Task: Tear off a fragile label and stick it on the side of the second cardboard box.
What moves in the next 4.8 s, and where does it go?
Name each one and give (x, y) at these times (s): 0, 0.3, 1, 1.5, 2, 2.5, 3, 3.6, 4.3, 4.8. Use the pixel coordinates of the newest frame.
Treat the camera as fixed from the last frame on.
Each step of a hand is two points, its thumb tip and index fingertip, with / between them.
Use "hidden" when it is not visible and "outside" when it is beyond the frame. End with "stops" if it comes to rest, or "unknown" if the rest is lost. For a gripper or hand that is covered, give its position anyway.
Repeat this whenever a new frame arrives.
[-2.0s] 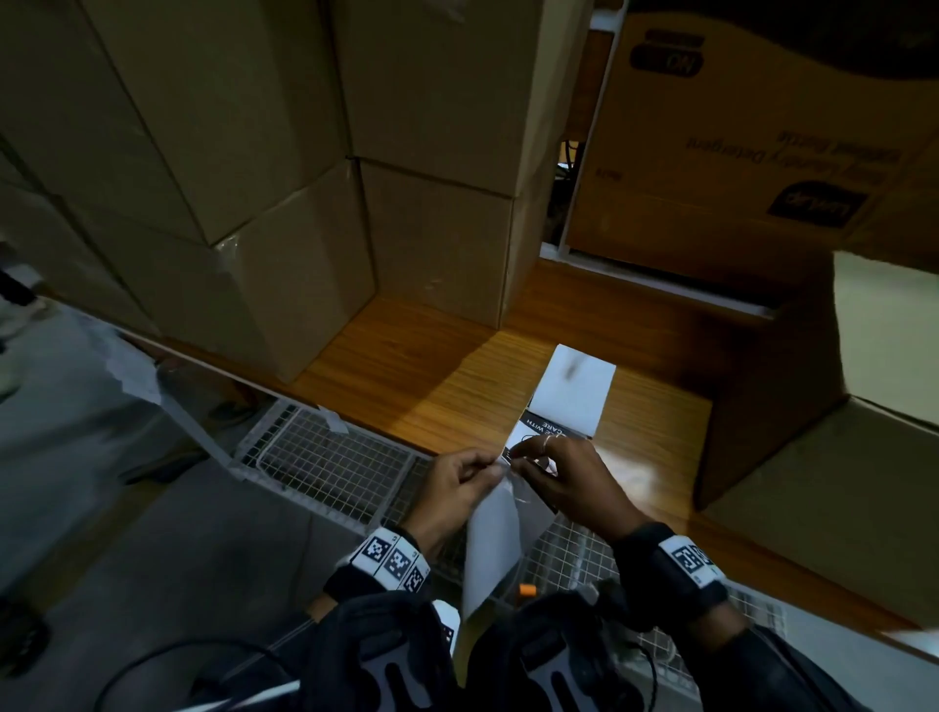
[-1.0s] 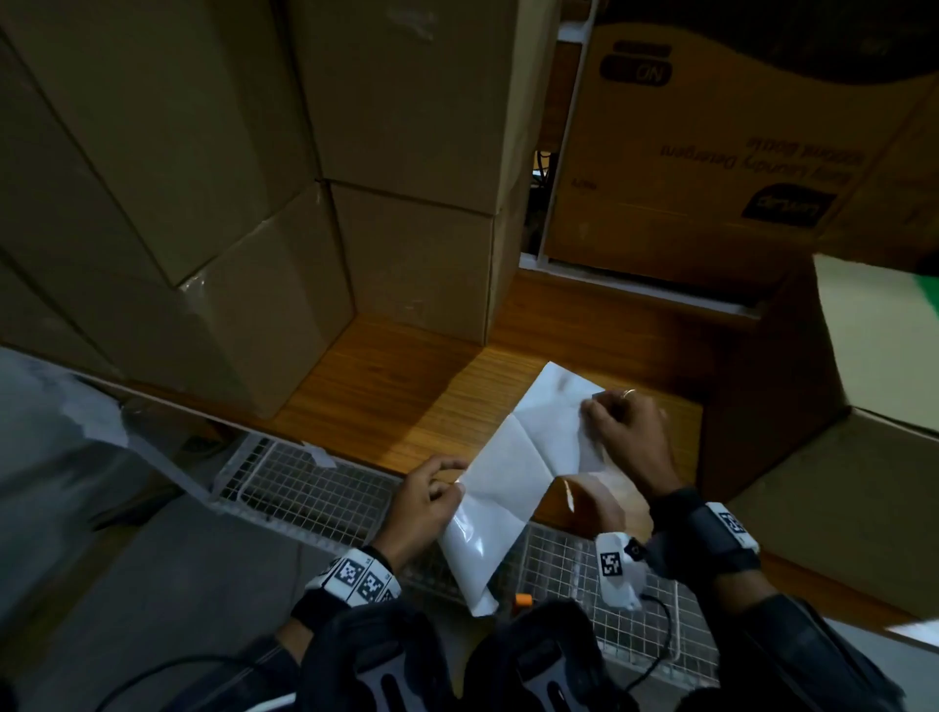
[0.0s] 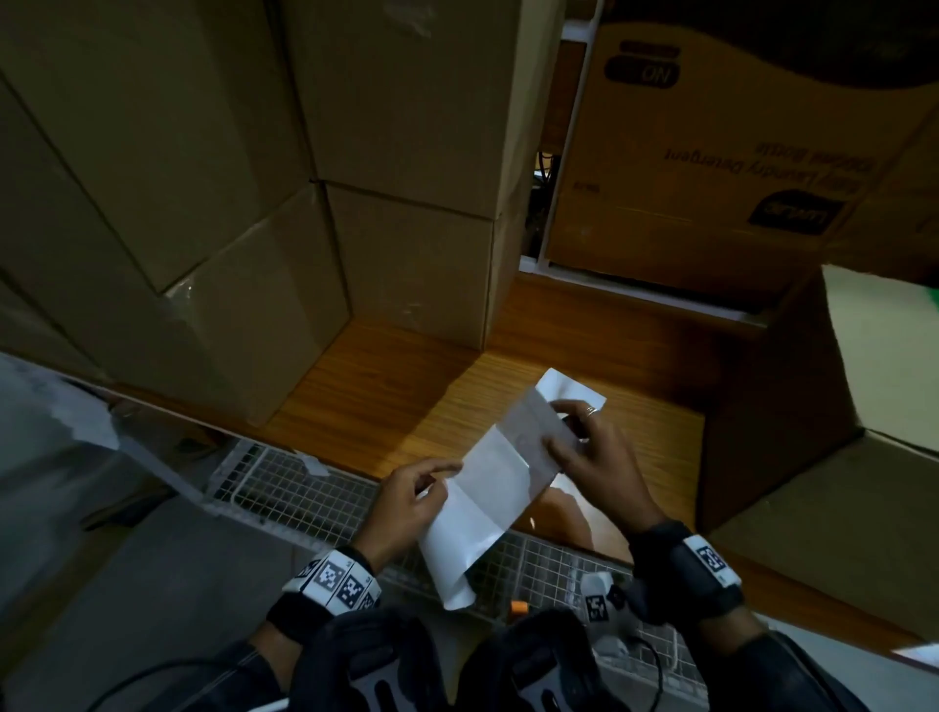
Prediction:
white strip of fragile labels: (491, 484) (491, 474) (507, 457) (493, 451) stops
fragile label: (537, 430) (562, 406) (596, 404) (675, 460) (784, 538) outside outside outside outside outside
left hand: (444, 482)/(462, 463) (428, 485)/(447, 469) (518, 438)/(520, 423) (626, 471)/(635, 463) (751, 512)/(753, 498) (938, 583)/outside outside outside outside outside
right hand: (549, 435)/(546, 408) (591, 389)/(604, 362) (616, 398)/(643, 362) (685, 436)/(731, 417) (836, 536)/(823, 525) outside outside outside outside outside

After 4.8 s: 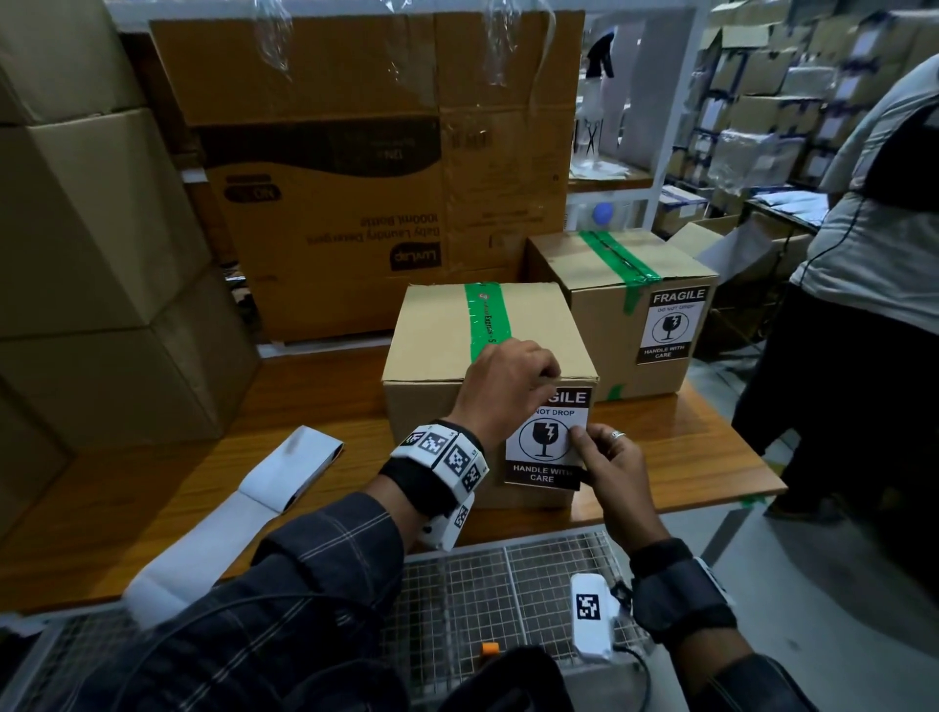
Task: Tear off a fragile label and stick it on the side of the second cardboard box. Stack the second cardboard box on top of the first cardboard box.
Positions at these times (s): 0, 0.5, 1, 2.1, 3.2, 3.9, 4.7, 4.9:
fragile label: (546, 436) (546, 435) (547, 430) (545, 427) (545, 427) (532, 393) (641, 202) (688, 172)
cardboard box with green tape: (489, 382) (489, 382) (489, 382) (489, 382) (492, 394) (477, 354) (560, 209) (606, 189)
left hand: (553, 383)/(553, 373) (553, 384)/(551, 374) (553, 385)/(551, 375) (461, 415)/(440, 362) (434, 441)/(380, 379) (384, 417)/(351, 352) (459, 258)/(408, 170) (517, 236)/(467, 155)
right hand: (577, 430)/(568, 430) (570, 459)/(569, 457) (570, 469)/(567, 473) (549, 474)/(577, 459) (604, 423)/(582, 425) (528, 441)/(545, 397) (646, 255)/(641, 231) (692, 221)/(684, 198)

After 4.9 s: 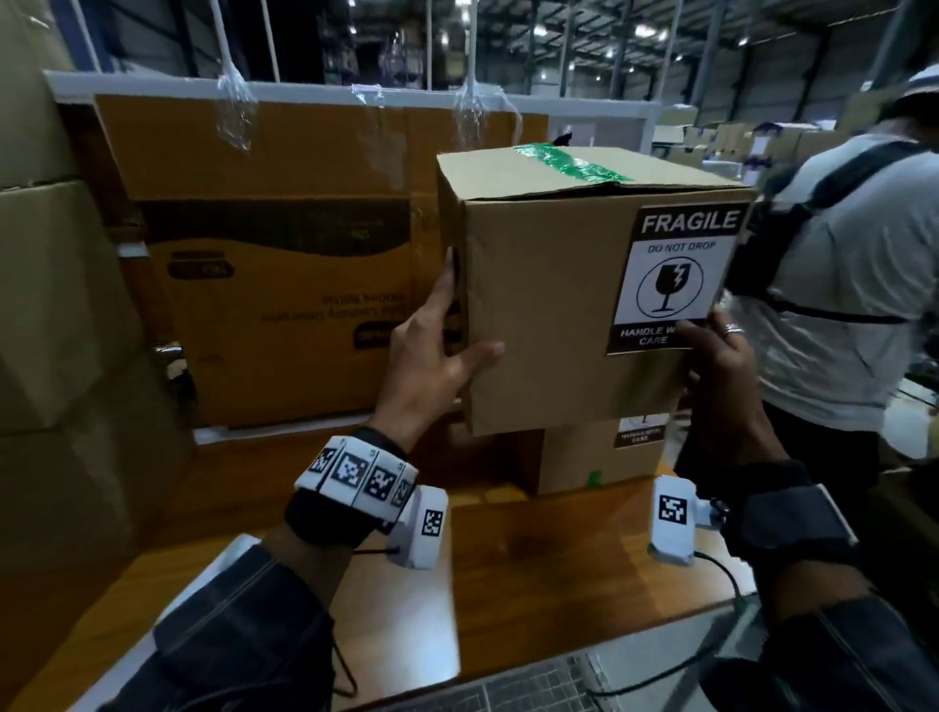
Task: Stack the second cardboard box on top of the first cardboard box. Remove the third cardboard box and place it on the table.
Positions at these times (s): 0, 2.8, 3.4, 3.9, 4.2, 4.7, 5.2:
cardboard box with green tape: (32, 103) (32, 103) (32, 103) outside outside outside outside

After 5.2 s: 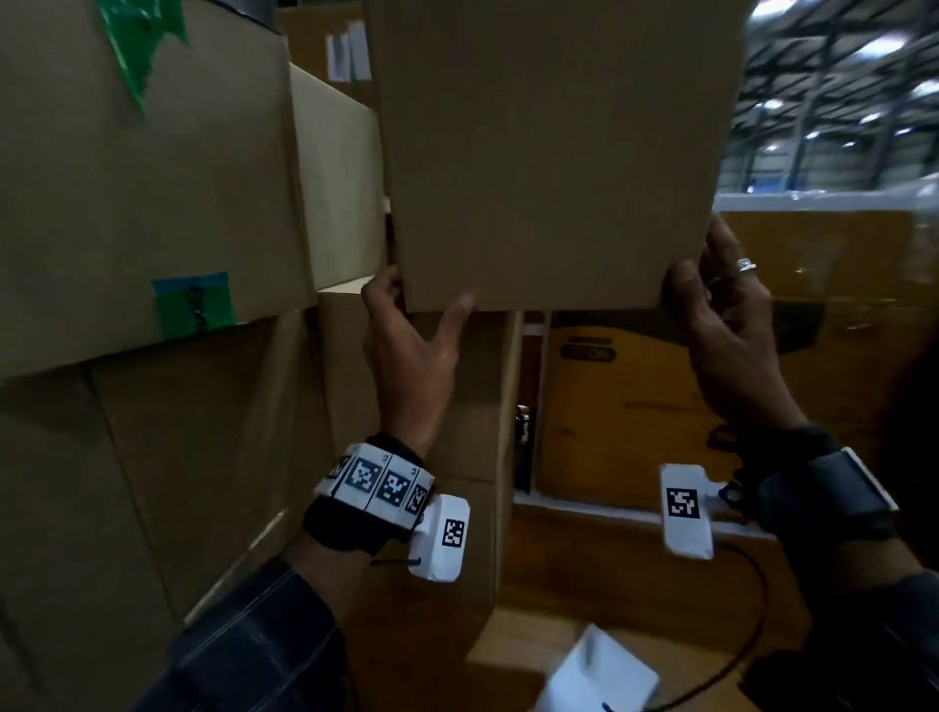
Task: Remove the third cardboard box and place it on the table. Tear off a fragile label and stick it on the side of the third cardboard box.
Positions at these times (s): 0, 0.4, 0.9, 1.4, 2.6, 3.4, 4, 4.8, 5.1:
white strip of fragile labels: (594, 678) (594, 678) (594, 678) (594, 678) outside outside outside outside outside
cardboard box with green tape: (555, 150) (737, 203) (889, 426) (856, 624) (850, 657) stops
left hand: (467, 299)/(403, 273) (587, 394)/(498, 332) (794, 642)/(691, 546) outside/(695, 675) outside outside outside outside outside
right hand: (679, 268)/(694, 208) (855, 403)/(889, 326) outside outside outside outside outside (571, 676)/(563, 664) outside/(564, 672)

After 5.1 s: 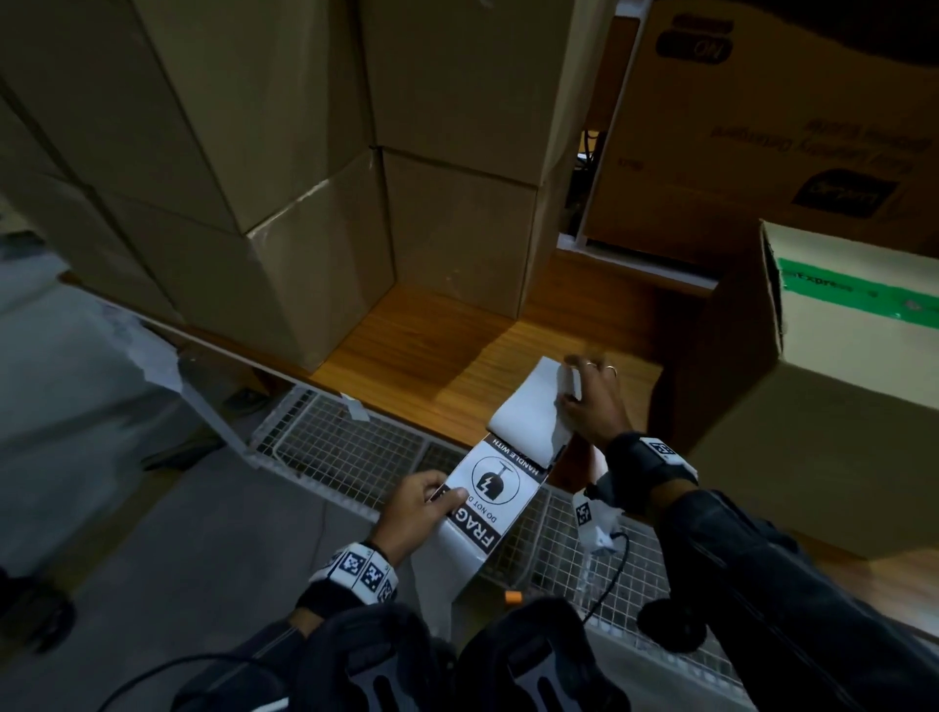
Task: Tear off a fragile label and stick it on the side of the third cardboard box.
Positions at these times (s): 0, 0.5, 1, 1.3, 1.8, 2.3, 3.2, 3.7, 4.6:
white strip of fragile labels: (499, 470) (505, 459) (509, 448) (505, 453) (500, 454) (471, 478) (549, 473) (535, 449) (555, 437)
fragile label: (491, 487) (501, 468) (496, 462) (498, 463) (497, 455) (514, 435) (554, 409) (575, 399) (587, 399)
left hand: (465, 492)/(462, 491) (469, 476)/(469, 474) (448, 514)/(453, 503) (450, 509)/(456, 502) (447, 496)/(460, 488) (431, 496)/(440, 493) (536, 444)/(531, 389) (531, 441)/(522, 388) (569, 377)/(570, 384)
right hand: (563, 396)/(564, 362) (543, 430)/(541, 424) (476, 488)/(476, 486) (457, 507)/(462, 497) (474, 488)/(483, 502) (534, 402)/(533, 407) (577, 375)/(560, 365) (613, 371)/(598, 352) (601, 486)/(602, 449)

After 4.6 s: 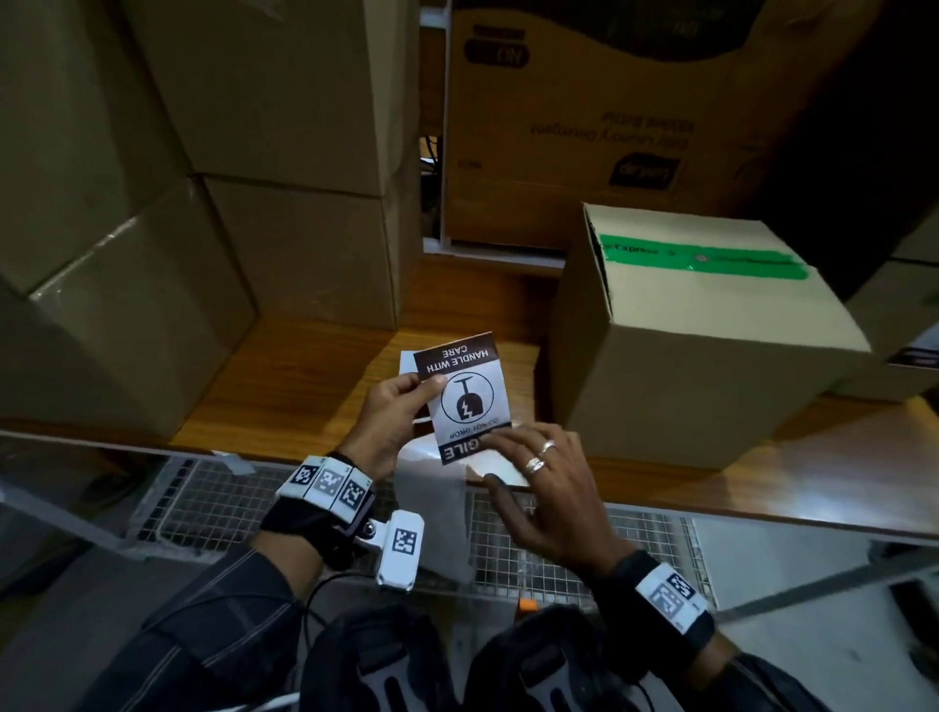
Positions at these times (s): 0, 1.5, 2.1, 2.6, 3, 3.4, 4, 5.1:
fragile label: (464, 396) (638, 476) (765, 449) (766, 421) (774, 420) (774, 415) (769, 409) (769, 404)
left hand: (444, 379)/(447, 386) (641, 452)/(631, 446) (733, 426)/(727, 419) (731, 397)/(718, 384) (741, 387)/(727, 385) (744, 380)/(731, 380) (751, 373)/(728, 379) (784, 377)/(784, 331)
right hand: (491, 476)/(486, 441) (669, 455)/(647, 375) (799, 434)/(786, 426) (809, 418)/(803, 409) (827, 407)/(804, 410) (827, 394)/(803, 399) (821, 385)/(799, 392) (801, 393)/(820, 391)

